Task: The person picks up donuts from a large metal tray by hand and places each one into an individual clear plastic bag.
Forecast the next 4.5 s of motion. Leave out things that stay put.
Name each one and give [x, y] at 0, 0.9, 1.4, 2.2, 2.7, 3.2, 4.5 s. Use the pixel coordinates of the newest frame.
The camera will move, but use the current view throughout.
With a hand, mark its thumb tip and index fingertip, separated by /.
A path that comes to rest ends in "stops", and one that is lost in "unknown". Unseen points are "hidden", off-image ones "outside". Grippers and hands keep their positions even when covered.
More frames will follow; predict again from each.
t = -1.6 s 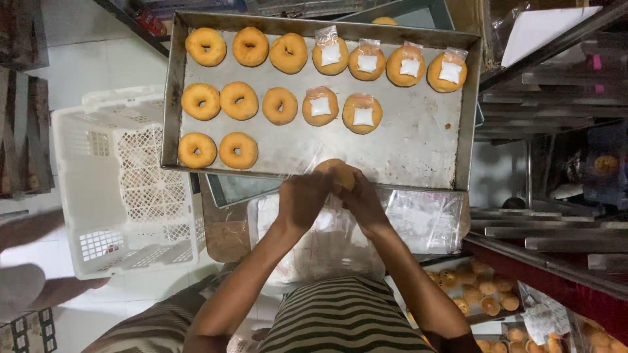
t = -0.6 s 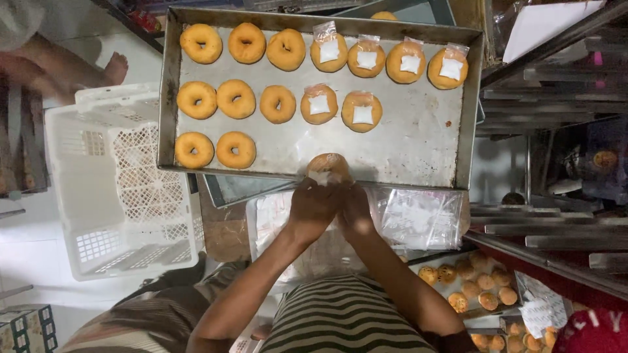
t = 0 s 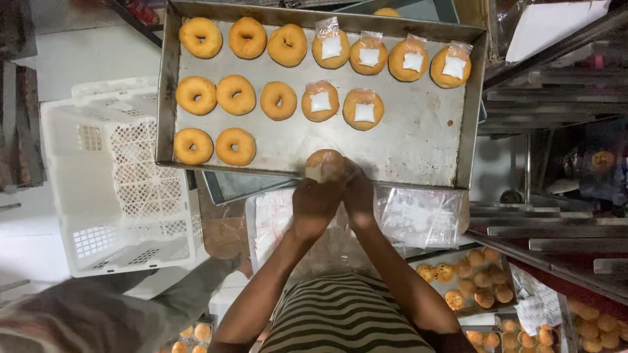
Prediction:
donut with sugar packet: [325, 167] [328, 174] [333, 187] [333, 183] [331, 186] [333, 200] [317, 207]
clear plastic bag: [326, 170] [331, 171] [334, 178] [329, 171] [331, 178] [331, 192] [315, 198]
left hand: [338, 189]/[347, 176] [328, 154]/[333, 154] [298, 128]/[325, 124] [308, 168]/[318, 167] [293, 168]/[316, 155] [295, 175]/[322, 149] [264, 177]/[297, 159]
right hand: [340, 171]/[338, 159] [377, 182]/[380, 140] [339, 204]/[333, 180] [352, 164]/[345, 155] [361, 164]/[346, 162] [356, 160]/[352, 152] [338, 181]/[329, 171]

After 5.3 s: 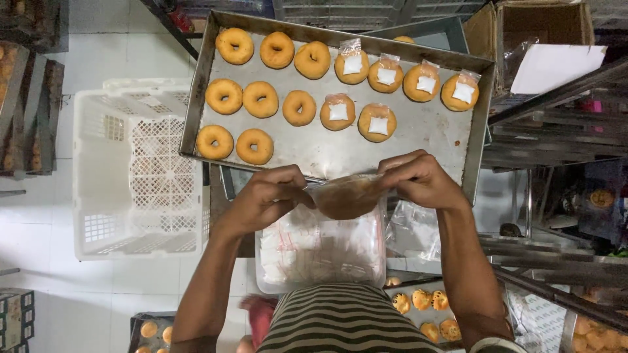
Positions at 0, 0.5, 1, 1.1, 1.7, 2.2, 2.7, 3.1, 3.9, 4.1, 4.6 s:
donut with sugar packet: [345, 199] [332, 197] [330, 210] [330, 219] [162, 198] [196, 199] [203, 198] [197, 211] stops
clear plastic bag: [344, 196] [333, 196] [333, 205] [332, 213] [160, 194] [195, 197] [203, 196] [197, 210] stops
left hand: [298, 205]/[312, 201] [334, 211]/[339, 167] [322, 227]/[333, 202] [321, 232]/[331, 210] [168, 201]/[161, 194] [200, 205]/[191, 202] [210, 203]/[203, 206] [271, 206]/[270, 201] [328, 210]/[333, 203] [335, 218]/[340, 213] [331, 222]/[346, 215]
right hand: [394, 187]/[378, 187] [370, 198]/[370, 205] [352, 192]/[354, 192] [348, 196]/[352, 198] [370, 214]/[364, 216] [380, 225]/[370, 229] [387, 232]/[377, 235] [398, 242]/[394, 246] [414, 248]/[423, 237] [373, 233]/[377, 208] [358, 208]/[359, 206]

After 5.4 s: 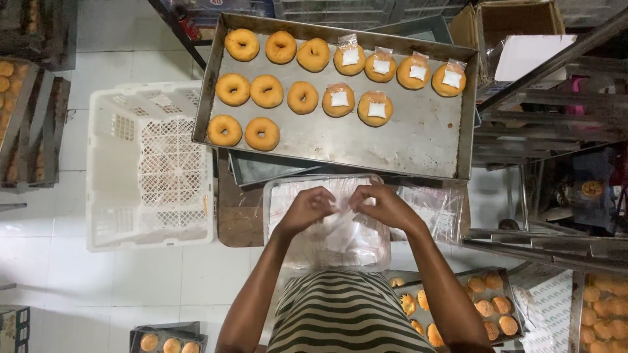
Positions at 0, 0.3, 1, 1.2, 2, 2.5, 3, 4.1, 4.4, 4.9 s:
donut with sugar packet: [375, 109] [375, 109] [375, 109] [375, 109] [375, 109] [375, 109] [375, 109] [372, 114] [375, 121] [366, 161]
clear plastic bag: [343, 224] [342, 216] [336, 230] [335, 229] [328, 200] [330, 207] [334, 212] [317, 222] [310, 222] [300, 209]
left hand: [336, 211]/[335, 205] [322, 203]/[315, 208] [330, 216]/[334, 218] [329, 220]/[324, 223] [322, 192]/[331, 185] [319, 200]/[332, 188] [323, 202]/[330, 195] [306, 206]/[313, 207] [310, 208]/[310, 213] [306, 213]/[290, 202]
right hand: [354, 209]/[354, 207] [361, 201]/[361, 200] [359, 225]/[343, 201] [352, 228]/[337, 212] [334, 209]/[329, 200] [328, 210]/[331, 190] [339, 192]/[339, 187] [370, 107]/[375, 99] [374, 116]/[380, 107] [382, 156]/[370, 152]

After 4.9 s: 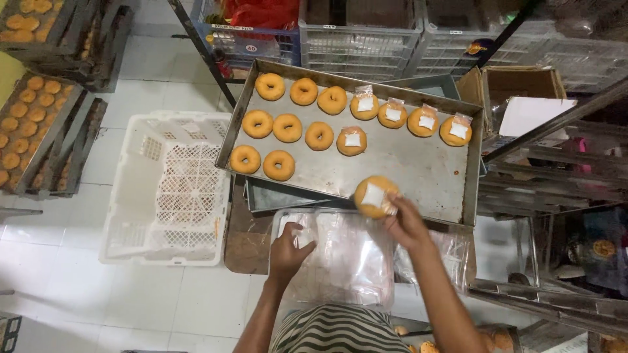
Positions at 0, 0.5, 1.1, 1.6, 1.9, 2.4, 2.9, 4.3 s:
donut with sugar packet: [376, 197] [322, 265] [331, 264] [337, 261] [336, 260] [340, 256] [336, 246] [328, 230]
clear plastic bag: [308, 238] [314, 238] [312, 245] [328, 250] [330, 249] [337, 247] [336, 239] [330, 228]
left hand: [315, 242]/[299, 230] [318, 244]/[303, 221] [315, 239]/[310, 237] [327, 247]/[326, 241] [326, 243]/[327, 235] [334, 249]/[335, 239] [338, 254]/[342, 240] [346, 265]/[354, 255]
right hand: [391, 194]/[381, 189] [335, 258]/[324, 251] [343, 259]/[333, 251] [345, 254]/[337, 248] [345, 253]/[335, 250] [344, 254]/[335, 247] [348, 249]/[337, 247] [347, 241]/[341, 230]

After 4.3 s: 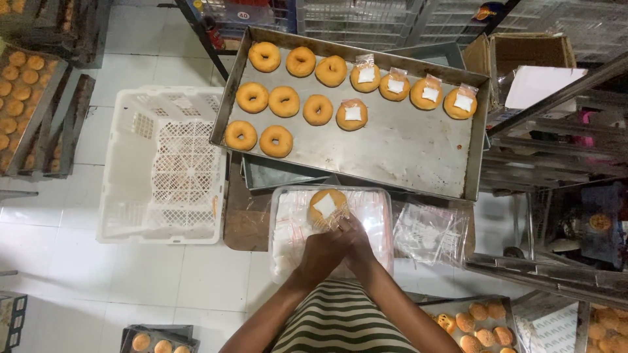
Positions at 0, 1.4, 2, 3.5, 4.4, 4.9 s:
donut with sugar packet: [328, 209] [328, 214] [328, 206] [325, 209] [332, 224] [329, 234]
clear plastic bag: [329, 208] [326, 206] [328, 195] [324, 202] [330, 215] [329, 225]
left hand: [346, 245]/[354, 235] [322, 180]/[330, 186] [324, 201]/[315, 176] [283, 188]/[310, 175] [316, 202]/[332, 187] [298, 206]/[322, 189]
right hand: [346, 221]/[340, 210] [334, 229]/[327, 196] [338, 204]/[333, 193] [357, 190]/[346, 192] [335, 186]/[335, 180] [386, 153]/[384, 156]

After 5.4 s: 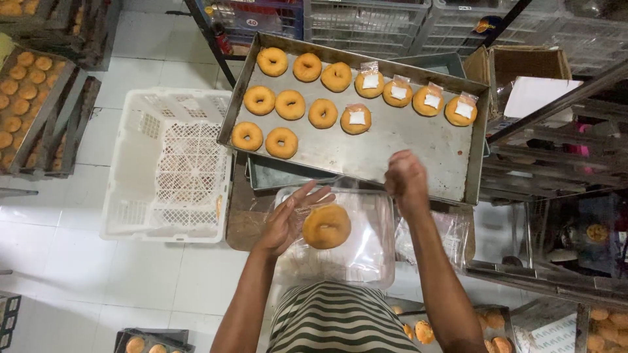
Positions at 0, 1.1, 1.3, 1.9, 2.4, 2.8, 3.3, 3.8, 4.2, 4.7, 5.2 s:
donut with sugar packet: [327, 227] [323, 213] [324, 212] [331, 217] [335, 220] [340, 221] [339, 222] [335, 228] [324, 229] [326, 235] [223, 198]
clear plastic bag: [328, 216] [323, 206] [324, 205] [330, 213] [334, 216] [337, 216] [338, 217] [336, 223] [325, 224] [325, 229] [221, 195]
left hand: [291, 198]/[316, 181] [280, 187]/[303, 168] [280, 186]/[303, 168] [292, 208]/[304, 191] [287, 222]/[300, 218] [288, 225]/[300, 224] [310, 218]/[308, 192] [333, 240]/[335, 217] [324, 236]/[325, 217] [314, 253]/[323, 209] [222, 197]/[222, 190]
right hand: [407, 159]/[396, 162] [349, 190]/[336, 184] [349, 192]/[339, 185] [363, 201]/[350, 188] [375, 199]/[358, 192] [369, 195]/[374, 204] [357, 206]/[365, 213] [352, 196]/[349, 200] [335, 204]/[333, 206] [330, 205]/[337, 211] [339, 203]/[335, 208]

